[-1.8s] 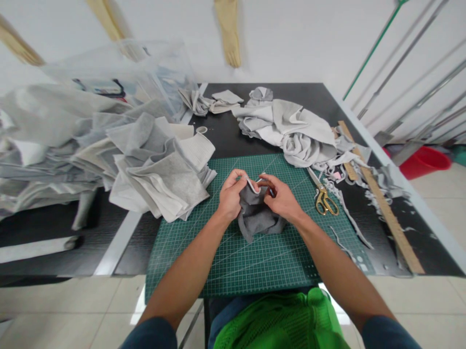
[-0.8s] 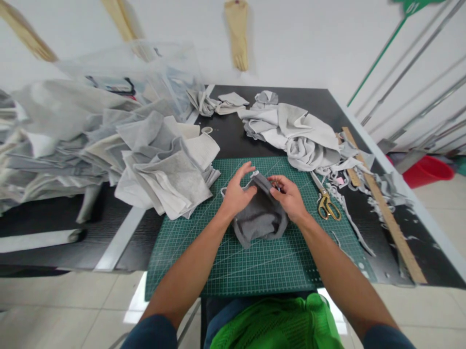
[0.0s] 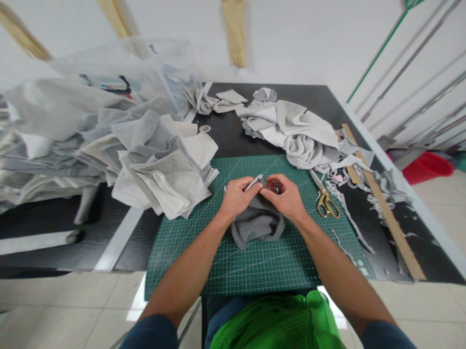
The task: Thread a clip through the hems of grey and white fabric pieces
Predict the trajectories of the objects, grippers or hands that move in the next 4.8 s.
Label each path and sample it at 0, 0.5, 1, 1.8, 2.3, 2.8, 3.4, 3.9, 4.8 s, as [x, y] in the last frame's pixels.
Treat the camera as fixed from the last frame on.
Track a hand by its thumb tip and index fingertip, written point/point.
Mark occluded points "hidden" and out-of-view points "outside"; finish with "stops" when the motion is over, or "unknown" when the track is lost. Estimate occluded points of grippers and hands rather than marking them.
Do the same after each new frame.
small black thread snips: [276, 186] [277, 187] [276, 189] [285, 181] [273, 185] stops
left hand: [262, 186]/[260, 191] [261, 193]/[255, 194] [266, 193]/[262, 188] [265, 187]/[264, 184] [258, 180]/[257, 181] [257, 184]/[258, 182] [258, 188]/[262, 185] stops
right hand: [262, 191]/[266, 184] [266, 188]/[267, 183] [266, 187]/[266, 181] [274, 182]/[276, 175] [265, 189]/[265, 172] [264, 190]/[264, 178] [264, 190]/[261, 184] [264, 189]/[260, 187] [266, 189]/[263, 184]

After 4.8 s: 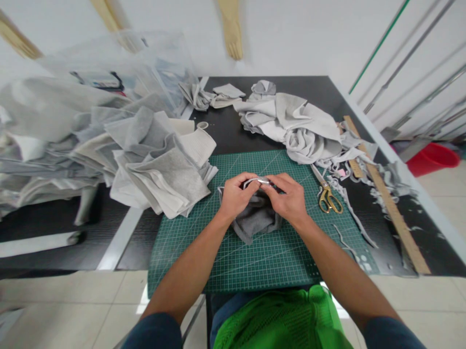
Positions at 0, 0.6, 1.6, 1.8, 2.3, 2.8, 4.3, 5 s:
dark grey cloth with white edging: [256, 214] [256, 215] [257, 201] [263, 204] [246, 190] [247, 191] [248, 214] [248, 214]
small black thread snips: [271, 184] [271, 185] [285, 174] [284, 173] [276, 187] [273, 186] [284, 185] [283, 184]
left hand: [259, 182]/[260, 181] [259, 182]/[260, 182] [251, 176]/[247, 166] [264, 196]/[263, 179] [234, 179]/[233, 171] [240, 170]/[238, 170] [269, 192]/[262, 185] [262, 185]/[263, 191]
right hand: [265, 185]/[262, 180] [265, 184]/[262, 182] [276, 175]/[275, 179] [276, 174]/[272, 174] [267, 194]/[265, 187] [261, 196]/[260, 183] [267, 184]/[267, 189] [266, 186]/[266, 185]

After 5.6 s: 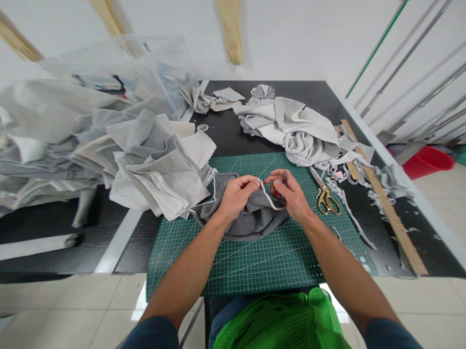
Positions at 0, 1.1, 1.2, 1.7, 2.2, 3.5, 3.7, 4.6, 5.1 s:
dark grey cloth with white edging: [250, 214] [249, 215] [249, 216] [249, 216] [249, 216] [250, 210] [248, 206] [244, 211] [240, 214]
small black thread snips: [280, 190] [270, 187] [269, 188] [269, 188] [268, 188] [280, 187] stops
left hand: [261, 183]/[261, 184] [258, 186]/[262, 185] [258, 186]/[262, 185] [258, 188]/[262, 186] [258, 188]/[262, 187] [248, 174]/[243, 175] [234, 170]/[229, 168] [252, 189]/[251, 182] [265, 192]/[253, 191]
right hand: [275, 181]/[273, 174] [266, 190]/[259, 176] [266, 191]/[258, 178] [266, 191]/[259, 180] [266, 191]/[258, 183] [267, 193]/[267, 180] [270, 196]/[266, 188] [270, 191]/[268, 179] [263, 192]/[266, 181]

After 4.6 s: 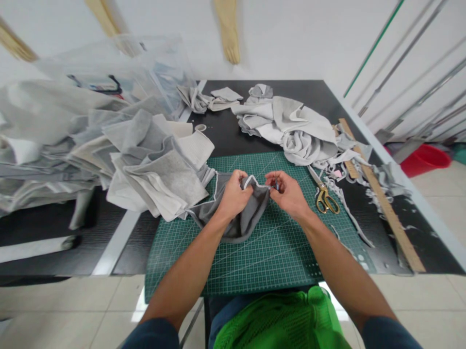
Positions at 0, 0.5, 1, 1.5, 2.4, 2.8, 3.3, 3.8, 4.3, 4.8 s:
small black thread snips: [277, 183] [276, 185] [281, 182] [279, 186] [267, 186] [267, 185] [267, 183] [266, 182] [275, 184] [270, 188]
left hand: [250, 189]/[249, 182] [263, 192]/[251, 191] [260, 185]/[246, 188] [261, 185]/[256, 183] [258, 184]/[257, 182] [259, 185]/[257, 180] [261, 185]/[258, 181] [261, 184]/[257, 182] [259, 182]/[256, 181] [261, 184]/[260, 184]

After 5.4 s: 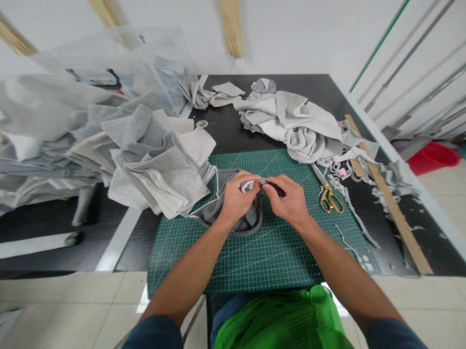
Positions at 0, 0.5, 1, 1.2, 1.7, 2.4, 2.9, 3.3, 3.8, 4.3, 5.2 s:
dark grey cloth with white edging: [238, 208] [239, 209] [240, 208] [250, 197] [246, 196] [240, 217] [205, 205] [161, 171] [169, 157] [144, 157] [164, 169]
small black thread snips: [273, 186] [275, 186] [273, 189] [283, 180] [288, 178] [284, 172] [235, 165] [172, 139] [192, 155] [171, 155] [262, 134]
left hand: [263, 183]/[264, 182] [264, 183]/[265, 182] [249, 168]/[253, 165] [246, 170]/[253, 165] [251, 183]/[253, 162] [237, 186]/[227, 163] [180, 186]/[187, 186] [138, 173]/[113, 144] [186, 176]/[176, 161] [166, 171]/[159, 159] [238, 144]/[239, 135]
right hand: [266, 186]/[263, 184] [268, 184]/[265, 185] [258, 194]/[265, 192] [271, 179]/[275, 183] [270, 186]/[268, 171] [269, 178]/[269, 162] [229, 171]/[232, 174] [169, 151]/[164, 132] [192, 167]/[188, 149] [168, 167]/[162, 153] [263, 140]/[260, 136]

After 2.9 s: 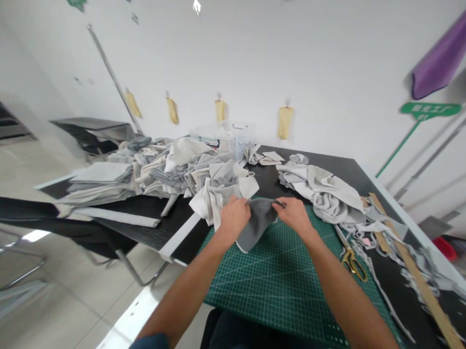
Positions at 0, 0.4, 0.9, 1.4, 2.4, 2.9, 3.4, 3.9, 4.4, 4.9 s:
dark grey cloth with white edging: [256, 221] [237, 195] [235, 189] [220, 186] [228, 196] stops
small black thread snips: [279, 203] [246, 180] [246, 192] [233, 188] [296, 190] [298, 196] [300, 204] [315, 220] [307, 222] [304, 224]
off-white cloth: hidden hidden hidden hidden hidden hidden hidden [287, 223] [275, 225] [280, 227]
left hand: [246, 205]/[247, 207] [228, 192]/[224, 176] [240, 204]/[237, 193] [228, 197]/[227, 189] [278, 192]/[280, 187] [288, 196]/[290, 191] [282, 205]/[285, 200] [278, 223]/[286, 220] [295, 233]/[290, 230] [282, 219]/[281, 219]
right hand: [274, 205]/[275, 207] [242, 185]/[243, 176] [244, 199]/[245, 187] [229, 196]/[228, 186] [296, 194]/[294, 191] [308, 193]/[309, 191] [301, 210]/[298, 206] [310, 223]/[306, 220] [299, 226]/[298, 215] unknown

